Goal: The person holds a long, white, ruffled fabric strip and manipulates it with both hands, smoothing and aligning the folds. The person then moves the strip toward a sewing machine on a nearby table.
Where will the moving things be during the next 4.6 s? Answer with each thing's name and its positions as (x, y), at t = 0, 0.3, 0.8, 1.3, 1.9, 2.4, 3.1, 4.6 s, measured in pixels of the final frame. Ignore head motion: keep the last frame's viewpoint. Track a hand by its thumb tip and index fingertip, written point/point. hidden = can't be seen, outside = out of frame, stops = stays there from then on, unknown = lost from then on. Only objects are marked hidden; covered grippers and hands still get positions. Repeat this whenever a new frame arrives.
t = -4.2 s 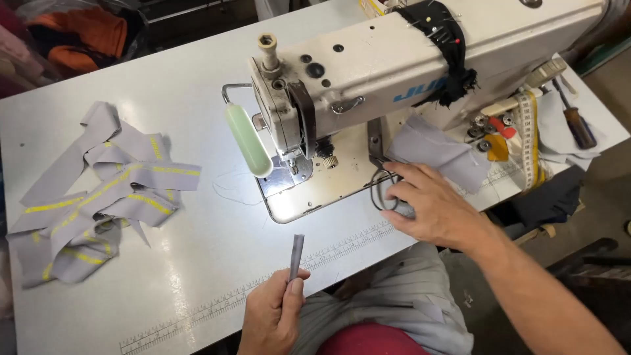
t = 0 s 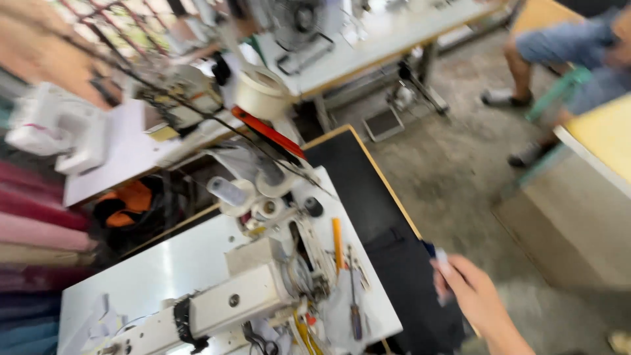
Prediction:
pale gray fabric strip: (442, 262) (417, 276) (477, 304) (492, 342) (485, 342) (491, 336) (540, 213) (476, 85)
thin wire loop turner: (182, 101) (318, 200) (421, 255) (385, 243) (372, 231) (415, 223) (527, 198) hidden
left hand: outside (197, 110)/(234, 111) (459, 291)/(469, 291) (430, 274)/(442, 270) (420, 269)/(435, 266) (484, 314)/(498, 305) (520, 190)/(514, 177) (479, 106)/(486, 109)
right hand: (440, 263)/(438, 283) (421, 284)/(417, 299) (484, 312)/(469, 317) (503, 347)/(484, 349) (496, 347)/(478, 348) (481, 322)/(469, 331) (545, 212)/(548, 227) (471, 68)/(466, 75)

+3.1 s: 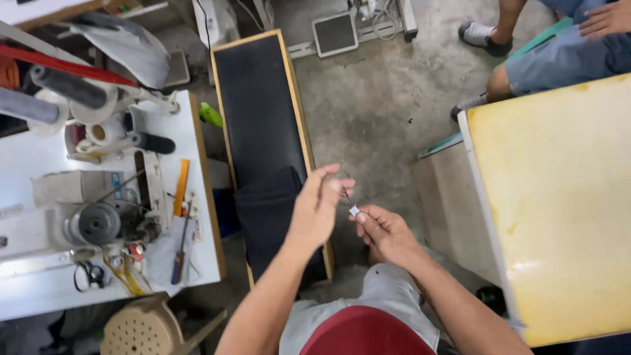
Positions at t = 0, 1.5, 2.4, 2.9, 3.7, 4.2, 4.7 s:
pale gray fabric strip: (355, 212) (362, 23) outside outside outside outside outside
thin wire loop turner: (345, 194) hidden outside outside outside hidden hidden
left hand: (335, 186)/(340, 168) (351, 58)/(363, 65) outside outside outside outside outside
right hand: (360, 212)/(354, 229) outside/(357, 2) outside outside outside outside outside

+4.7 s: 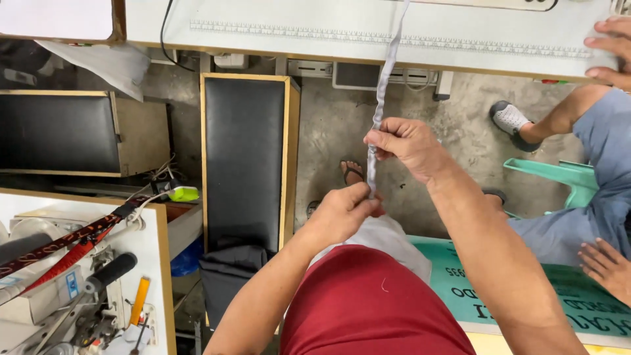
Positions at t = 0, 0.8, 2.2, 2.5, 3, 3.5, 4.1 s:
pale gray fabric strip: (382, 99) (392, 89) (410, 66) (395, 74) (388, 83) (394, 57) (409, 6)
left hand: (377, 200)/(374, 208) (381, 169)/(389, 180) (403, 102)/(400, 118) (364, 135)/(372, 136) (368, 201)/(368, 195) (361, 176)/(370, 181) (357, 177)/(360, 175)
right hand: (367, 133)/(372, 141) (387, 105)/(388, 109) (376, 157)/(377, 156) (372, 158)/(374, 158) (366, 154)/(369, 156) (380, 122)/(372, 127) outside

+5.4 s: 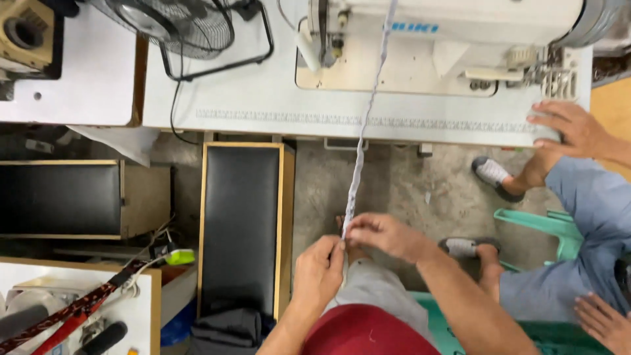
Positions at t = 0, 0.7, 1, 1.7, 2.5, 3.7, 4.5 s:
pale gray fabric strip: (364, 133) (363, 151) (363, 154) (364, 154) (368, 156) (372, 162) (375, 157)
left hand: (340, 246)/(341, 249) (342, 256)/(348, 252) (341, 258)/(344, 257) (330, 244)/(335, 238) (356, 225)/(352, 218) (362, 248)/(354, 254) (360, 243)/(362, 240)
right hand: (352, 234)/(344, 236) (344, 232)/(342, 231) (341, 239)/(340, 240) (345, 239)/(344, 244) (346, 253)/(347, 251) (357, 259)/(354, 259) (358, 261)/(357, 263)

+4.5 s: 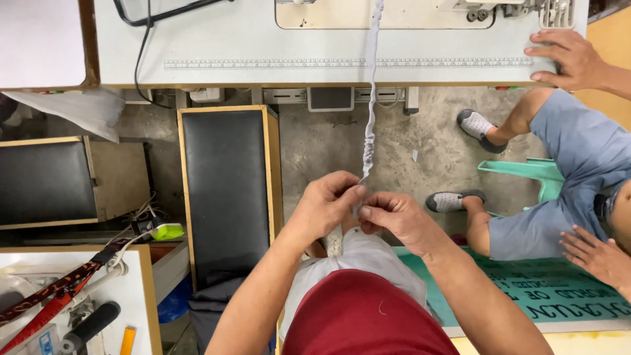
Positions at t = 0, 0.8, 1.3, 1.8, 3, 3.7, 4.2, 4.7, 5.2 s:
pale gray fabric strip: (372, 97) (372, 95) (373, 96) (375, 101) (374, 100) (377, 106) stops
left hand: (362, 190)/(363, 187) (360, 187)/(358, 194) (364, 189)/(361, 195) (367, 203)/(362, 205) (372, 195)/(360, 205) (369, 217)/(373, 204) (369, 219)/(374, 208) (371, 217)/(377, 207) (364, 213)/(377, 202)
right hand: (360, 210)/(359, 212) (359, 202)/(361, 212) (364, 206)/(366, 217) (368, 209)/(368, 214) (367, 208)/(365, 209) (374, 214)/(370, 215) (374, 216)/(371, 218) (374, 214)/(372, 216) (369, 214)/(368, 214)

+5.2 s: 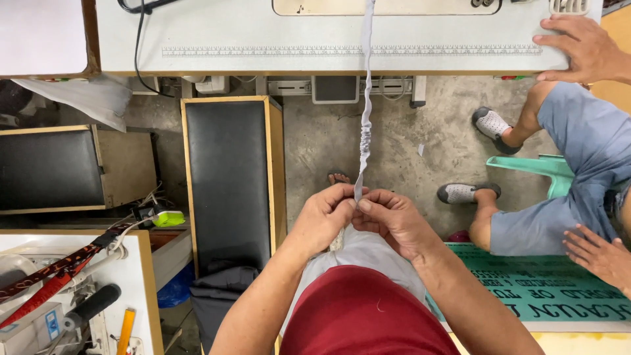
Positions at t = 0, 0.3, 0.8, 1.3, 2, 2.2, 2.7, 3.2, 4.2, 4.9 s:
left hand: (354, 200)/(368, 190) (346, 193)/(365, 186) (344, 197)/(352, 188) (342, 198)/(352, 190) (342, 196)/(348, 188) (345, 199)/(352, 192) (338, 195)/(347, 185) (344, 200)/(354, 189) (358, 212)/(367, 200) (341, 202)/(355, 191)
right hand: (361, 203)/(360, 203) (355, 202)/(354, 201) (349, 199)/(346, 198) (348, 201)/(345, 199) (350, 200)/(348, 201) (352, 201)/(350, 203) (346, 195)/(344, 197) (352, 204)/(349, 204) (361, 211)/(359, 211) (349, 204)/(346, 204)

